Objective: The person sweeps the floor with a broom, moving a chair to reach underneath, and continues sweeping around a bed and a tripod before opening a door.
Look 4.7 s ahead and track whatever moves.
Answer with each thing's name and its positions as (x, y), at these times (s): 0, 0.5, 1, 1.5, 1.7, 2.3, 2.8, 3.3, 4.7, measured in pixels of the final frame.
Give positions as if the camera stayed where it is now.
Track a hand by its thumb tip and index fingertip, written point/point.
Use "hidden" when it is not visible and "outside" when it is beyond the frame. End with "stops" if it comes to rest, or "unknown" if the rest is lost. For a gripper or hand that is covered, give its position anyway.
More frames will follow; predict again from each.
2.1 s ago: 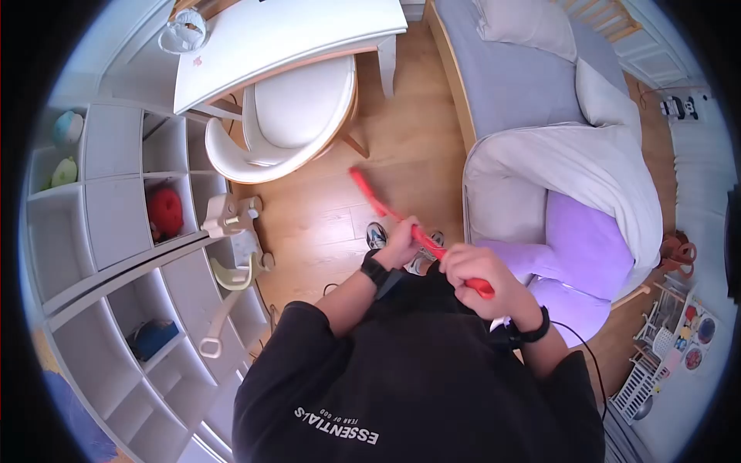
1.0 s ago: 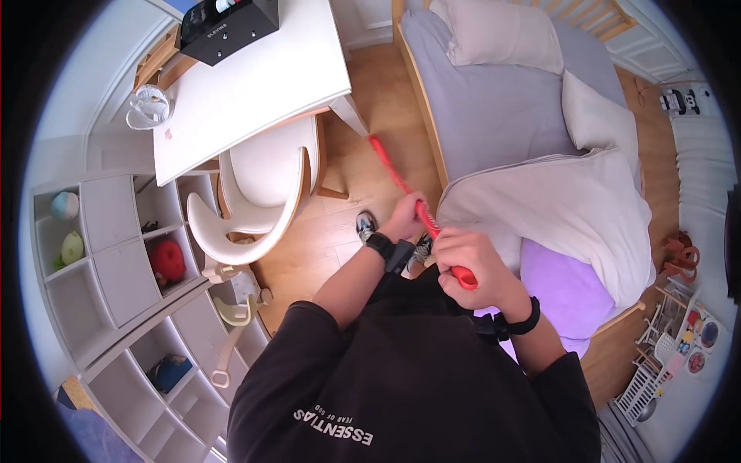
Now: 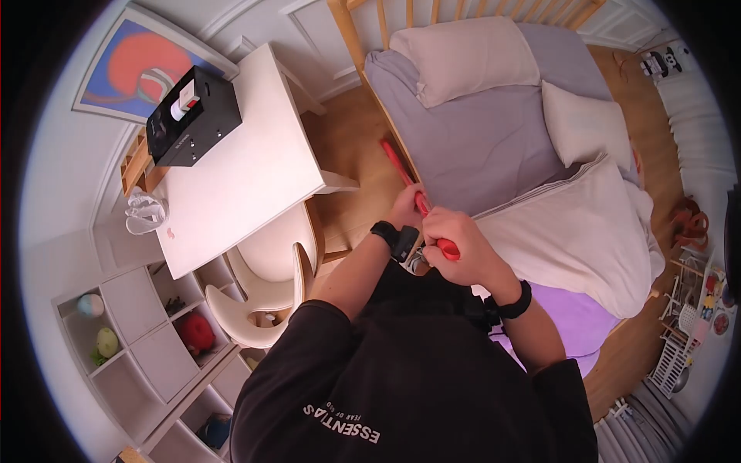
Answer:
red broom: (415, 191) (352, 121) (365, 73) (350, 65) (345, 72) (375, 35) (362, 85) (346, 98) (382, 336)
left hand: (426, 190)/(421, 193) (361, 128)/(358, 131) (387, 92)/(381, 94) (351, 88)/(347, 89) (347, 90)/(344, 93) (387, 58)/(383, 59) (379, 104)/(376, 107) (379, 112)/(375, 114) (322, 379)/(325, 374)
right hand: (435, 249)/(444, 245) (387, 99)/(393, 107) (359, 45)/(361, 46) (383, 28)/(389, 32) (374, 43)/(375, 49) outside/(391, 1) (370, 58)/(373, 58) (342, 116)/(349, 110) (425, 344)/(429, 348)

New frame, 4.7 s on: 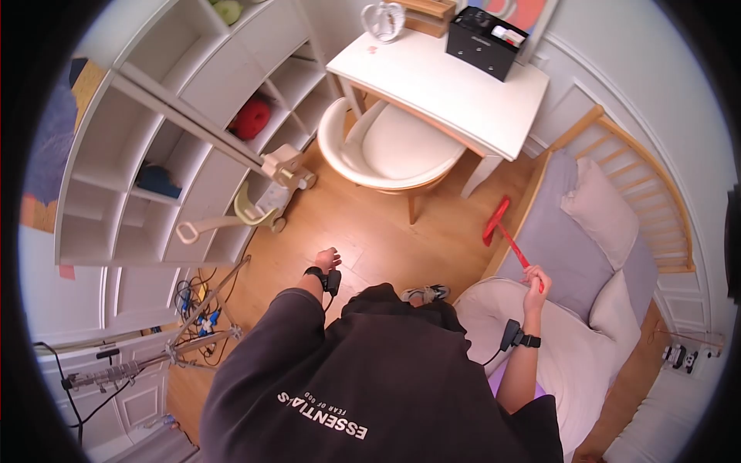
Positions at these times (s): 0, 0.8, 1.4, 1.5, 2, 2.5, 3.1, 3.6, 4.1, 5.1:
red broom: (512, 243) (392, 372) (364, 406) (370, 397) (340, 374) (339, 375) (353, 384) (376, 352) (398, 321) (405, 353)
white chair with wooden legs: (388, 150) (388, 150) (388, 150) (388, 150) (388, 150) (388, 150) (388, 150) (388, 150) (387, 150) (344, 219)
left hand: (335, 249)/(337, 250) (273, 317)/(278, 317) (243, 365)/(247, 365) (233, 365)/(238, 364) (217, 352)/(220, 355) (225, 329)/(228, 329) (269, 279)/(272, 280) (348, 176)/(350, 169) (370, 174)/(363, 173) (317, 267)/(314, 262)
right hand: (534, 274)/(531, 281) (426, 407)/(420, 407) (369, 442)/(367, 438) (371, 430)/(368, 430) (332, 411)/(333, 413) (322, 426)/(325, 427) (348, 439)/(347, 434) (384, 429)/(380, 423) (398, 419)/(396, 414) (439, 405)/(430, 409)

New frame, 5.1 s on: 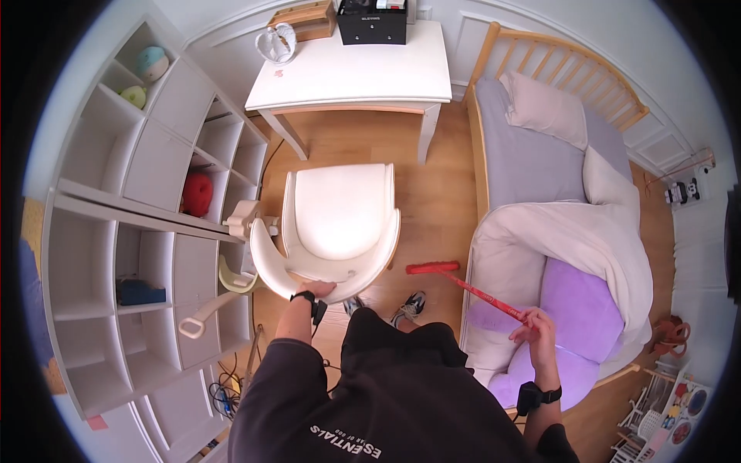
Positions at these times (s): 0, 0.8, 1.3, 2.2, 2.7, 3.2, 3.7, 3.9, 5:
red broom: (475, 292) (441, 356) (470, 368) (501, 342) (497, 360) (497, 357) (482, 360) (481, 361) (529, 351)
white chair with wooden legs: (332, 231) (325, 306) (323, 301) stops
left hand: (335, 283)/(328, 283) (325, 390)/(321, 380) (345, 364)/(363, 360) (514, 339)/(507, 345) (509, 358)/(503, 361) (506, 347)/(499, 352) (498, 329)/(496, 324) (491, 331)/(493, 324) (422, 330)/(434, 336)
right hand: (537, 315)/(532, 326) (512, 354)/(501, 365) (516, 350)/(497, 357) (553, 316)/(522, 327) (575, 333)/(556, 345) (578, 333)/(558, 348) (509, 351)/(506, 329) (487, 352)/(486, 327) (572, 342)/(547, 341)

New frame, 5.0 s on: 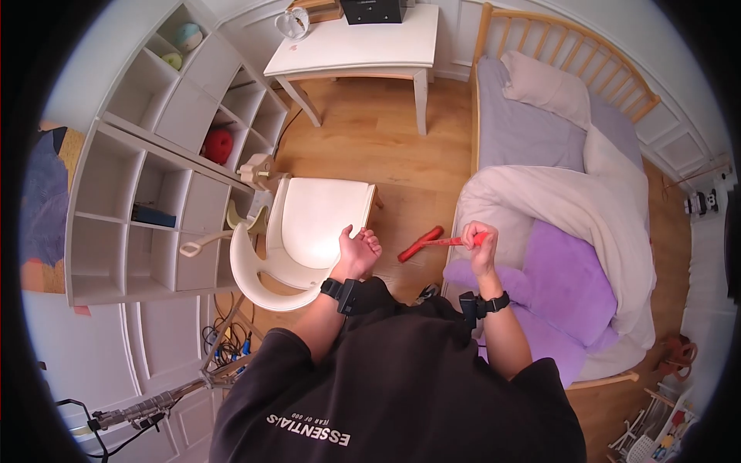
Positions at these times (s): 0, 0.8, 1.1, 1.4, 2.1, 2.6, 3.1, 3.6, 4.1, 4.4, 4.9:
red broom: (442, 242) (365, 122) (399, 114) (419, 110) (418, 143) (322, 109) (288, 114) (355, 126) (448, 118) (459, 87) (414, 80)
left hand: (353, 225)/(362, 231) (297, 214)/(300, 216) (313, 196)/(317, 198) (327, 163)/(331, 165) (301, 170)/(303, 172) (292, 196)/(294, 198) (287, 213)/(289, 210) (275, 213)/(275, 212) (281, 185)/(283, 187) (294, 181)/(295, 182) (285, 205)/(286, 206)
right hand: (491, 233)/(473, 244) (393, 91)/(402, 106) (445, 97)/(442, 109) (480, 109)/(474, 111) (500, 155)/(511, 155) (376, 105)/(386, 107) (319, 106)/(330, 110) (405, 115)/(422, 117) (509, 105)/(525, 108) (490, 68)/(498, 67) (424, 60)/(427, 60)

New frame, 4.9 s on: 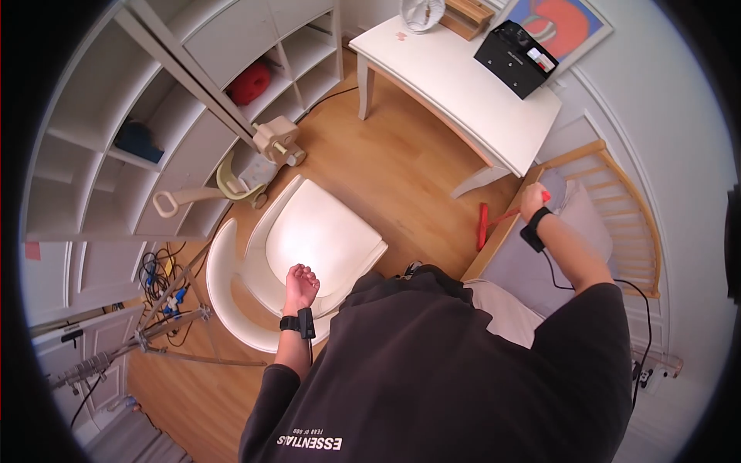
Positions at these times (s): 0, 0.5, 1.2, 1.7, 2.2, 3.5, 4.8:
red broom: (507, 215) (449, 202) (403, 216) (420, 162) (378, 111) (399, 129) (415, 152)
left hand: (301, 264)/(302, 268) (300, 259)/(301, 262) (315, 249)/(318, 252) (308, 258)/(311, 260) (300, 294)/(303, 296) (319, 295)/(323, 297) (313, 327)/(316, 327)
right hand: (532, 206)/(534, 207) (527, 210)/(545, 214) (474, 260)/(487, 271) (468, 219)/(476, 234) (408, 139)/(417, 156) (439, 166)/(447, 179) (450, 203)/(458, 220)

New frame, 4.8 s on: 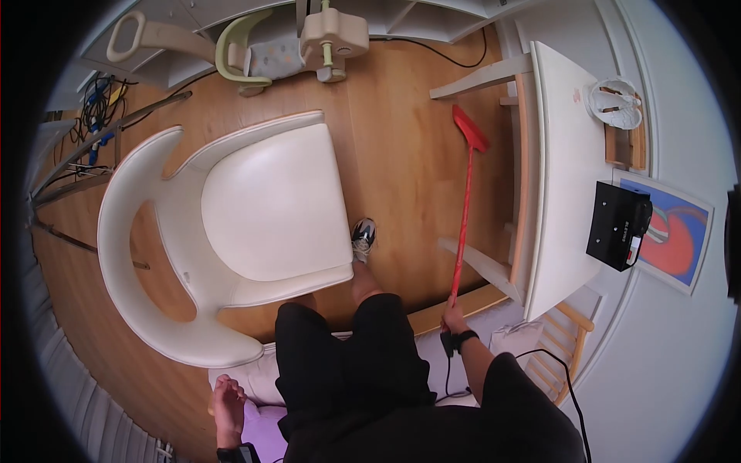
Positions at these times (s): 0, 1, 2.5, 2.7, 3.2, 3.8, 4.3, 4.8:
red broom: (467, 208) (501, 211) (493, 337) (507, 305) (451, 350) (486, 395) (496, 397) (436, 407)
left hand: (224, 382)/(228, 380) (243, 397)/(241, 393) (289, 431)/(291, 419) (297, 453)/(296, 443) (282, 429)/(284, 417) (255, 390)/(259, 378) (176, 305)/(181, 301) (152, 335)/(131, 324)
right hand: (452, 294)/(444, 313) (480, 267)/(471, 283) (467, 401)/(456, 411) (486, 351)/(470, 362) (457, 413)/(454, 415) (508, 414)/(508, 412) (495, 437)/(495, 437) (418, 456)/(416, 462)

